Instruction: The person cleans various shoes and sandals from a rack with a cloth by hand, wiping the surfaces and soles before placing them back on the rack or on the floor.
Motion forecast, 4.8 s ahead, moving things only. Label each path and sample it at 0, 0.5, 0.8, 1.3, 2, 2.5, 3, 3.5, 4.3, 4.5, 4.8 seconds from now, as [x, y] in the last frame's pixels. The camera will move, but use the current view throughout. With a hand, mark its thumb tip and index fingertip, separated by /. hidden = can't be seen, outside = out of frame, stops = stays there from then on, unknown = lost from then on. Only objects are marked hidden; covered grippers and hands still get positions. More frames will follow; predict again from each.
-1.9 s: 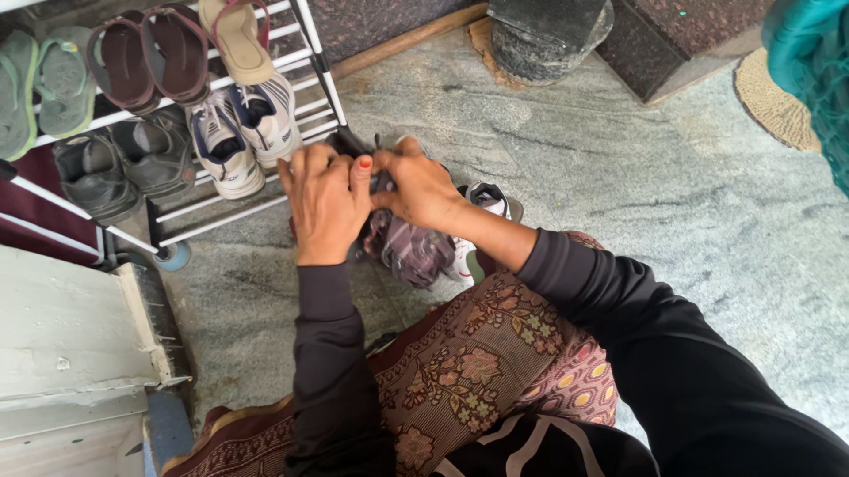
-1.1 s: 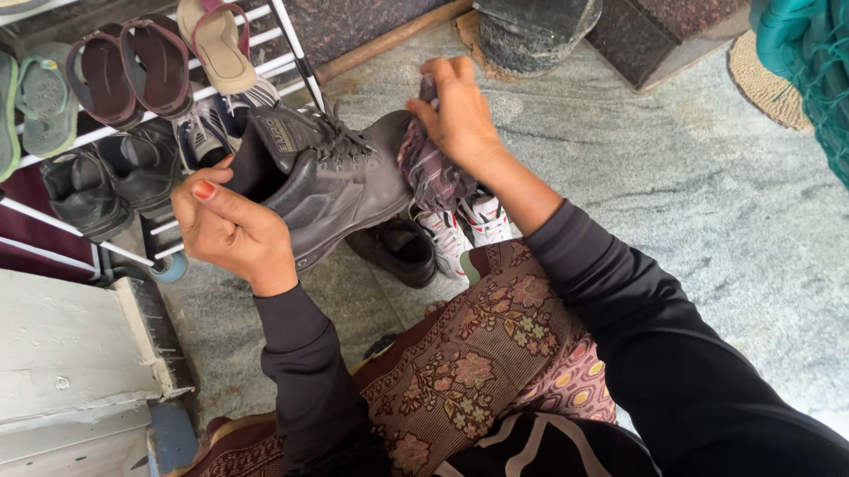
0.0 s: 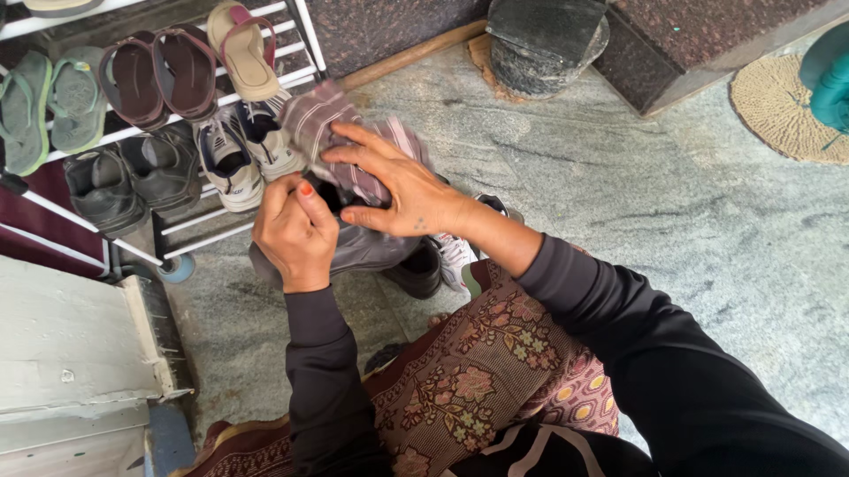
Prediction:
purple plaid cloth: [342, 139] [357, 146] [373, 162] [397, 144] [371, 249] [414, 211] [390, 236] [382, 213] [394, 191] [395, 190] [401, 194]
dark lace-up work boot: [348, 236] [340, 223] [353, 240] [381, 236] [344, 244] [352, 246] [343, 250] [374, 266] [378, 255] [377, 252] [353, 224]
left hand: [303, 179]/[309, 192] [294, 177]/[309, 193] [322, 177]/[326, 195] [406, 216]/[369, 205] [311, 177]/[317, 223] [299, 162]/[304, 221] [296, 168]/[306, 217] [381, 224]/[374, 234] [348, 269]/[345, 272] [354, 272]/[356, 274] [335, 240]/[326, 232]
right hand: [348, 217]/[333, 158] [357, 243]/[327, 157] [368, 241]/[346, 199] [408, 208]/[394, 182] [348, 249]/[328, 176] [395, 187]/[387, 154] [366, 212]/[353, 177] [367, 188]/[359, 156] [386, 165]/[383, 132] [387, 166]/[383, 133] [393, 176]/[387, 141]

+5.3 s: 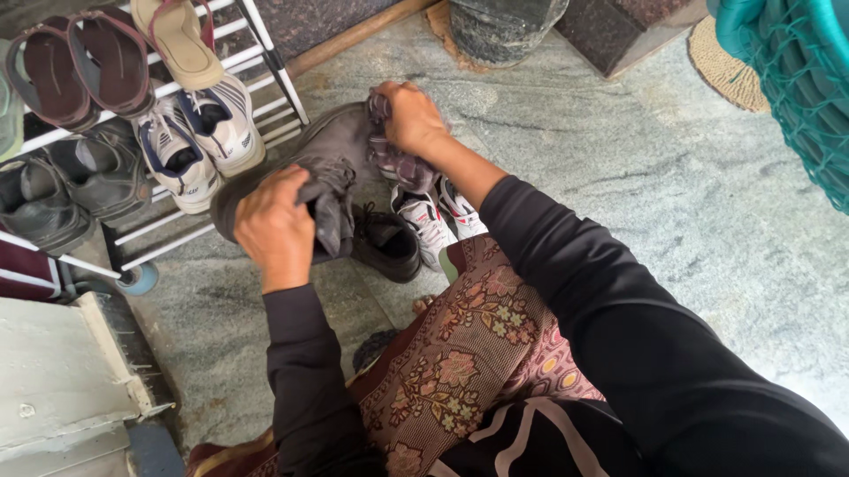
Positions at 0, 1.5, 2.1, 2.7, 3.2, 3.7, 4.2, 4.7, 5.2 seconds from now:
purple plaid cloth: [398, 152] [354, 69] [330, 191] [394, 84] [384, 203] [356, 150] [399, 194] [359, 168] [352, 249]
dark lace-up work boot: [316, 179] [327, 184] [313, 132] [317, 119] [229, 123] [212, 153] [291, 246] [226, 293] [210, 323]
left hand: [295, 195]/[301, 172] [275, 181]/[262, 168] [266, 190]/[250, 175] [248, 179]/[232, 168] [229, 171]/[215, 155] [234, 172]/[222, 171] [303, 184]/[292, 178] [261, 233]/[252, 218] [221, 284]/[210, 267]
right hand: [395, 123]/[375, 91] [364, 100]/[326, 58] [336, 218]/[289, 204] [401, 61]/[396, 17] [376, 183]/[362, 155] [341, 262]/[317, 243] [387, 146]/[386, 124] [357, 128]/[354, 106] [332, 229]/[303, 217]

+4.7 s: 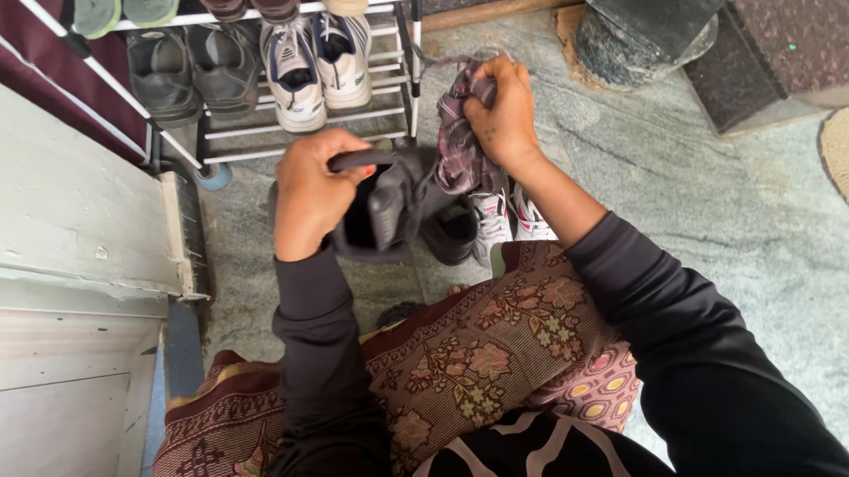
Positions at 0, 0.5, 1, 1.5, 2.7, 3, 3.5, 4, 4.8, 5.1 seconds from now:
purple plaid cloth: [462, 139] [426, 214] [416, 207] [441, 183] [373, 124] [404, 127] [414, 126] [411, 117] [458, 110] [451, 93]
dark lace-up work boot: [378, 201] [340, 227] [225, 228] [260, 167] [292, 145] [294, 133] [281, 121] [290, 131] stops
dark lace-up work boot: [450, 231] [450, 231] [450, 231] [450, 231] [450, 231] [450, 231] [450, 231] [450, 231] [416, 207] [435, 173]
left hand: [366, 168]/[364, 151] [312, 203]/[308, 184] [188, 227]/[174, 221] [253, 187]/[241, 188] [287, 174]/[272, 182] [318, 170]/[280, 154] [304, 150]/[274, 129] [419, 194]/[381, 184] [409, 183]/[396, 172] [405, 141]/[403, 124]
right hand: [475, 101]/[481, 78] [414, 188]/[392, 168] [407, 189]/[388, 168] [430, 167]/[413, 149] [385, 129]/[370, 115] [417, 131]/[402, 111] [423, 126]/[412, 110] [426, 119]/[411, 98] [465, 104]/[484, 59] [433, 127]/[419, 80]

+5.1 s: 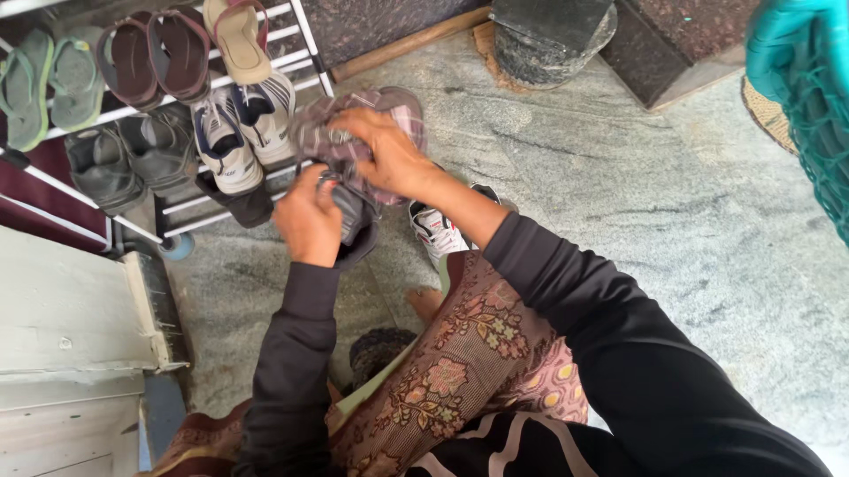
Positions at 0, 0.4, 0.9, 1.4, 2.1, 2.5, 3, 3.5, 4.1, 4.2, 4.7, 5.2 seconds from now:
purple plaid cloth: [365, 133] [372, 45] [324, 100] [372, 109] [274, 214] [340, 92] [289, 232] [335, 176] [336, 203] [340, 186] [357, 109] [335, 139]
dark lace-up work boot: [348, 212] [317, 171] [266, 169] [293, 153] [170, 125] [251, 152] [161, 147] [244, 139] [270, 162] [273, 158] [306, 98] [289, 81]
left hand: [331, 184]/[326, 169] [276, 186]/[274, 163] [223, 181]/[221, 162] [253, 182]/[250, 163] [116, 193]/[110, 189] [193, 186]/[186, 178] [101, 195]/[92, 190] [243, 188]/[247, 176] [284, 189]/[282, 171] [289, 176]/[276, 166] [313, 176]/[268, 164] [177, 153]/[251, 118]
right hand: [357, 165]/[331, 127] [391, 73]/[394, 27] [319, 163]/[309, 111] [371, 103]/[369, 57] [312, 234]/[265, 213] [348, 100]/[348, 38] [308, 249]/[281, 193] [324, 138]/[338, 108] [308, 218]/[335, 159] [321, 200]/[337, 156] [335, 148]/[373, 88] [327, 170]/[360, 124]

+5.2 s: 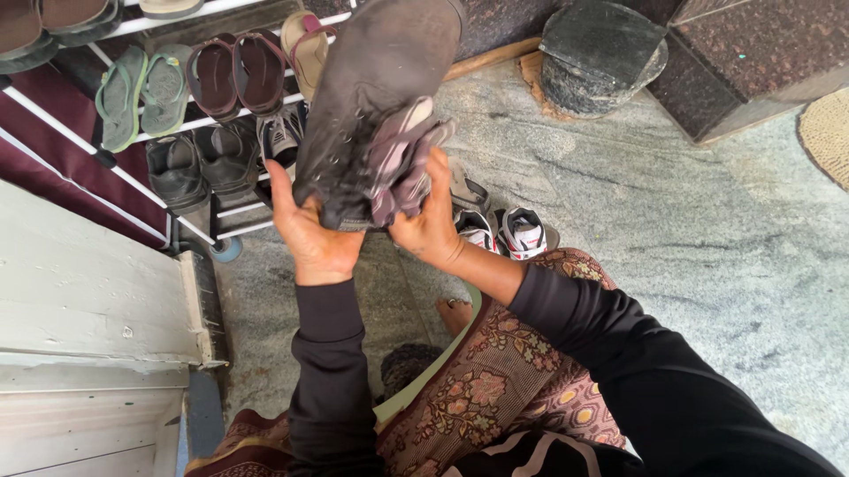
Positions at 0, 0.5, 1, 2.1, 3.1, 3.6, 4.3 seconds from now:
purple plaid cloth: [402, 159] [439, 112] [361, 142] [392, 183] [373, 156] [380, 138] [351, 170]
dark lace-up work boot: [369, 106] [298, 146] [339, 202] [320, 183] [348, 217] [349, 235] [344, 258]
left hand: [267, 167]/[330, 138] [359, 188]/[344, 173] [380, 224]/[374, 217] [320, 235]/[331, 194] [304, 235]/[322, 217] [325, 233]/[330, 210] [298, 203]/[287, 181]
right hand: [390, 187]/[427, 146] [437, 120]/[459, 76] [373, 180]/[365, 146] [409, 183]/[387, 148] [411, 177]/[370, 153] [372, 186]/[360, 158] [358, 227]/[335, 198]

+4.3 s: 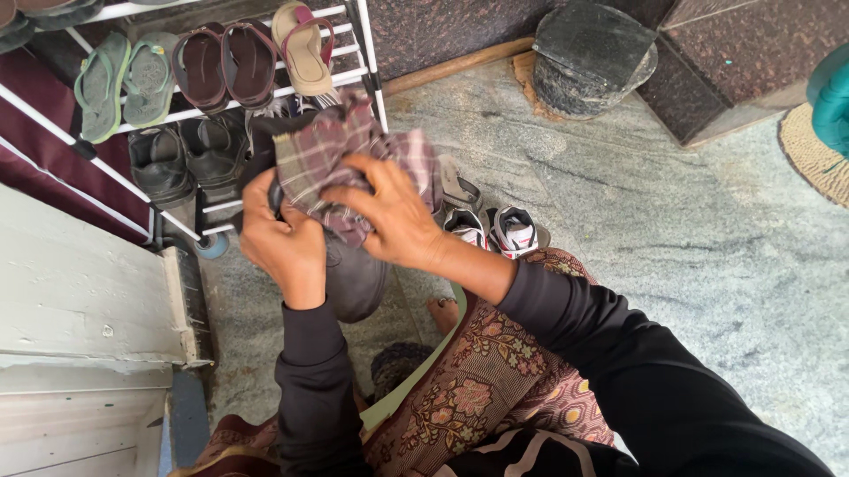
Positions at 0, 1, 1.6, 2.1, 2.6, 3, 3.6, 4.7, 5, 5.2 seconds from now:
purple plaid cloth: [348, 162] [409, 212] [432, 161] [373, 122] [365, 110] [319, 175] [412, 86] [391, 104] [389, 79] [341, 92]
dark lace-up work boot: [338, 252] [287, 166] [302, 180] [348, 206] [347, 195] [302, 145] [322, 167] [329, 211] [322, 183] [312, 193]
left hand: [292, 195]/[281, 171] [325, 187]/[296, 174] [372, 174]/[324, 175] [326, 179]/[347, 174] [300, 179]/[331, 168] [246, 207]/[266, 177] [278, 200]/[296, 173] [354, 201]/[361, 206] [291, 193]/[308, 179] [273, 194]/[291, 168]
right hand: [353, 220]/[331, 190] [355, 252]/[354, 173] [378, 188]/[355, 156] [368, 193]/[348, 118] [398, 166]/[380, 127] [353, 229]/[339, 178] [413, 116]/[428, 84] [426, 136]/[397, 114] [425, 125]/[404, 73] [390, 153]/[350, 96]

